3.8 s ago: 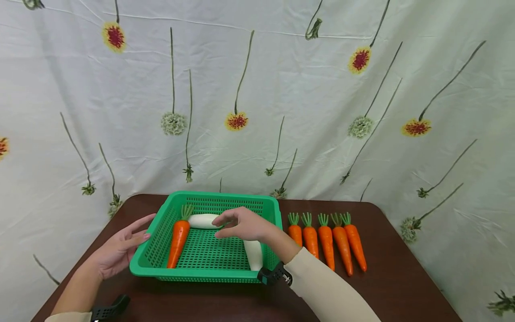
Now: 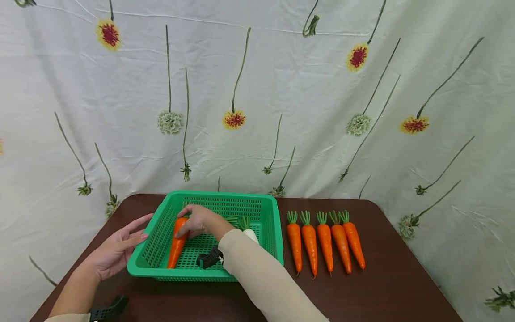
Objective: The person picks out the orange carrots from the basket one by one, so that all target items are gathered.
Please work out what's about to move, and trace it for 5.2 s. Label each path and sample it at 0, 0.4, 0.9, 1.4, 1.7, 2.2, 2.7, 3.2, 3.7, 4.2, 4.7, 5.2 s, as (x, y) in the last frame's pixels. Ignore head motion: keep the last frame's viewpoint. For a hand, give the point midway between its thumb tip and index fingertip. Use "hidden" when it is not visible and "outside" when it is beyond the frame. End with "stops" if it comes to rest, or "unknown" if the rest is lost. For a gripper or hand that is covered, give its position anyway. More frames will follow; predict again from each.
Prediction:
orange carrot: (179, 239) (184, 237) (197, 233) (212, 232) (227, 232) (250, 229) (274, 232) (299, 235) (325, 237) (342, 238) (360, 237) (368, 239)
right hand: (168, 228) (171, 224) (181, 216) (197, 213) (211, 214) (236, 209) (263, 212) (288, 214) (314, 218) (329, 219) (346, 218) (352, 223)

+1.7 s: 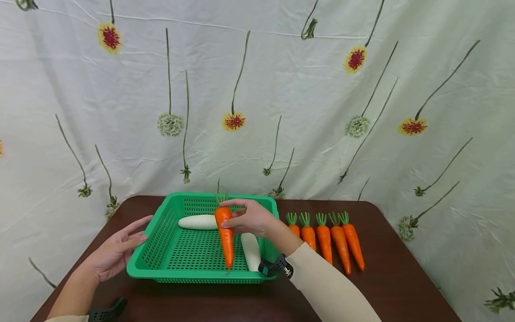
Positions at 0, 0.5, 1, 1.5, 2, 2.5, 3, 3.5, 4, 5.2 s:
orange carrot: (226, 233) (249, 230) (273, 233) (299, 236) (325, 238) (341, 239) (359, 238) (367, 240) stops
right hand: (211, 215) (236, 210) (262, 213) (287, 215) (313, 220) (329, 220) (345, 219) (352, 224) (352, 229) (352, 228)

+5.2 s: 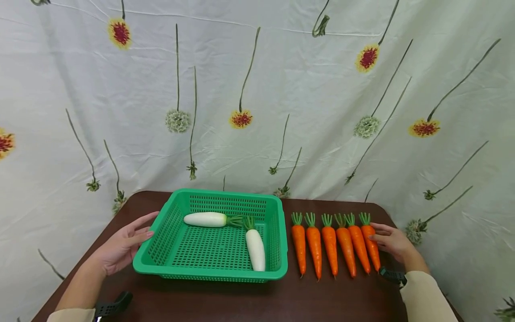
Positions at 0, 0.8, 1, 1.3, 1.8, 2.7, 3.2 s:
left hand: (146, 221) (146, 221) (147, 221) (146, 221) (146, 222) (137, 198) (136, 176)
right hand: (358, 230) (358, 230) (359, 230) (359, 230) (359, 230) (357, 201) (353, 182)

